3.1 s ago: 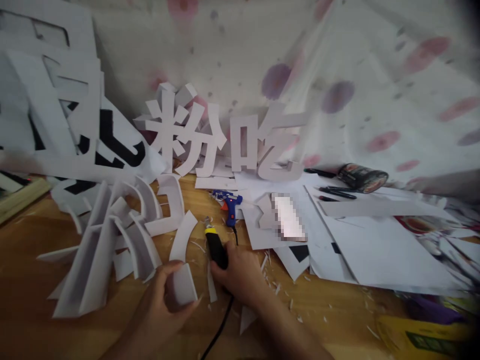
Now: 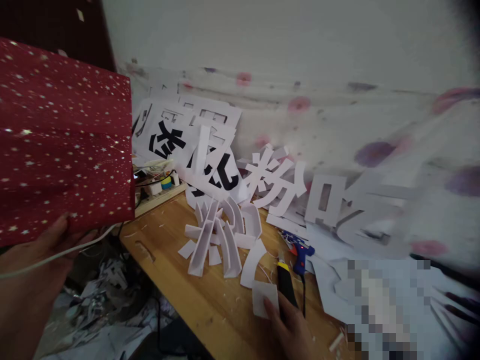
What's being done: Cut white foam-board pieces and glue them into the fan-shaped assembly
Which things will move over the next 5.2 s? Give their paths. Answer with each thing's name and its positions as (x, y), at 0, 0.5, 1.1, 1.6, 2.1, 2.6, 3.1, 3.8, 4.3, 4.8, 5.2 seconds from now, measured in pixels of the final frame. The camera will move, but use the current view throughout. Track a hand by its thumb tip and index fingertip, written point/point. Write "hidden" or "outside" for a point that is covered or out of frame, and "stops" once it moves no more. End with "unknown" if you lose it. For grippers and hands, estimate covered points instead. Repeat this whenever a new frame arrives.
small rectangular white foam-board piece: (265, 299) (269, 288) (237, 264) (240, 258) (245, 265) (245, 262) (262, 295) (235, 274) (221, 265) (218, 266) (224, 264)
right hand: (265, 297)/(259, 300) (269, 287)/(269, 301) (240, 273)/(243, 281) (240, 271)/(242, 274) (245, 274)/(248, 279) (249, 278)/(248, 281) (270, 299)/(259, 297) (240, 284)/(237, 291) (224, 276)/(222, 282) (220, 283)/(218, 281) (230, 279)/(229, 286)

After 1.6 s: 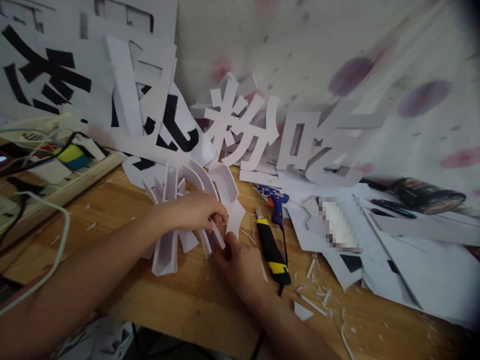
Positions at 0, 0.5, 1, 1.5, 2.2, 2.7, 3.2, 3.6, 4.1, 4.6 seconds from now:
small rectangular white foam-board piece: (217, 235) (224, 240) (224, 237) (248, 267) (214, 259) (195, 252) (191, 253) (198, 248) (206, 243) (240, 224)
fan-shaped white foam-board assembly: (180, 205) (180, 205) (180, 205) (180, 205) (180, 205) (180, 205) (180, 205) (182, 212) (185, 217) (188, 221)
left hand: (209, 227)/(225, 227) (216, 228)/(228, 229) (218, 229)/(235, 220) (180, 199)/(191, 183) (175, 219)/(181, 205) (191, 233)/(197, 226) (187, 221)/(192, 214) (157, 235)/(189, 216) (173, 241)/(185, 225) (187, 238)/(190, 212)
right hand: (219, 247)/(222, 250) (226, 248)/(230, 253) (230, 252)/(231, 255) (257, 269)/(246, 270) (222, 270)/(220, 277) (202, 264)/(200, 271) (198, 272)/(196, 270) (210, 263)/(210, 270) (219, 255)/(218, 265) (245, 231)/(235, 228)

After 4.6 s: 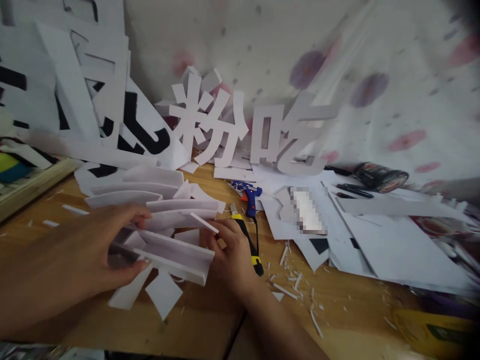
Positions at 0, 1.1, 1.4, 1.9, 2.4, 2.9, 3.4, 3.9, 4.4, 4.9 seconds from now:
small rectangular white foam-board piece: (205, 224) (198, 260) (180, 260) stops
fan-shaped white foam-board assembly: (146, 228) (130, 221) (123, 226) stops
left hand: (143, 246)/(147, 217) (165, 242)/(160, 221) (162, 237)/(170, 226) (173, 247)/(179, 238) stops
right hand: (210, 230)/(200, 229) (211, 267)/(203, 266) (196, 265)/(187, 262) (194, 267)/(184, 261) (194, 269)/(184, 265) (194, 270)/(184, 264) (194, 270)/(184, 263) (194, 270)/(183, 262) (194, 270)/(184, 263) (197, 273)/(184, 263)

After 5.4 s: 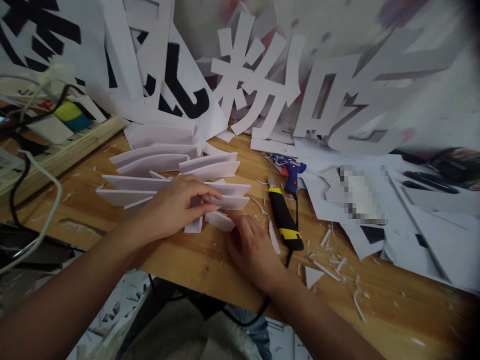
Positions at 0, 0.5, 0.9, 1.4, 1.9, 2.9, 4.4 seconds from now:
yellow and black utility knife: (283, 217) (283, 217) (283, 217) (283, 217) (283, 217) (281, 211) (282, 248)
small rectangular white foam-board piece: (220, 220) (220, 221) (220, 221) (220, 221) (220, 221) (239, 241) (240, 237)
left hand: (219, 205)/(222, 200) (218, 205)/(222, 199) (217, 206)/(222, 200) (215, 205)/(222, 201) (217, 205)/(221, 200) (239, 273)/(243, 257) (240, 256)/(244, 251)
right hand: (233, 234)/(223, 219) (233, 234)/(223, 219) (232, 233)/(223, 223) (231, 233)/(224, 221) (233, 237)/(222, 215) (273, 224)/(267, 213) (285, 260)/(275, 229)

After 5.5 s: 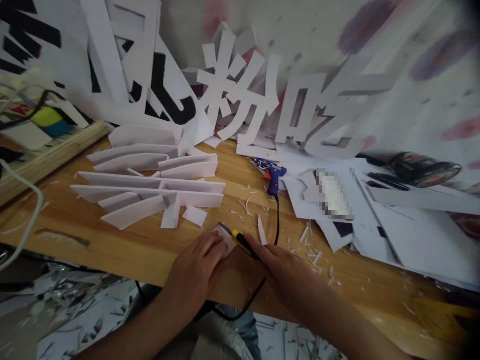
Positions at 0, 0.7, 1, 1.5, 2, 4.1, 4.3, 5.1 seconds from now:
yellow and black utility knife: (250, 246) (247, 245) (247, 244) (246, 246) (252, 251) hidden (277, 277) (247, 221)
small rectangular white foam-board piece: (224, 241) (225, 240) (225, 240) (224, 240) (225, 239) (223, 239) (220, 240) (208, 234)
left hand: (226, 258)/(228, 249) (225, 255)/(228, 249) (225, 256)/(228, 248) (224, 255)/(228, 247) (224, 254)/(227, 248) (224, 251)/(224, 243) (225, 253)/(217, 229) (205, 248)/(213, 233)

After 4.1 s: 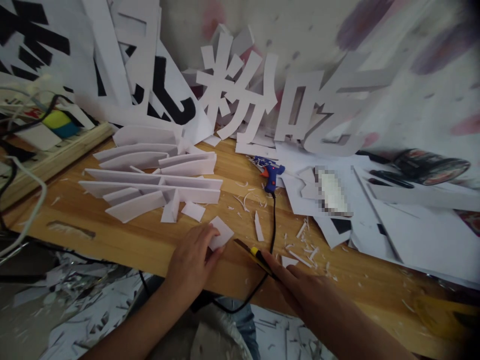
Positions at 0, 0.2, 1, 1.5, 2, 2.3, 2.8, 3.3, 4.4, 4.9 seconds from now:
yellow and black utility knife: hidden (266, 266) (237, 213) stops
small rectangular white foam-board piece: (219, 233) (216, 234) (204, 226) (203, 196) (191, 195) (193, 194) (194, 193) (196, 195) (196, 196) (192, 213)
left hand: (220, 244)/(219, 236) (221, 247)/(213, 223) (200, 240)/(207, 225) (158, 186)/(163, 173) (178, 193)/(190, 176) (177, 189)/(190, 176) (178, 192)/(192, 180) (179, 190)/(193, 176) (192, 197)/(199, 181) (182, 200)/(203, 191)

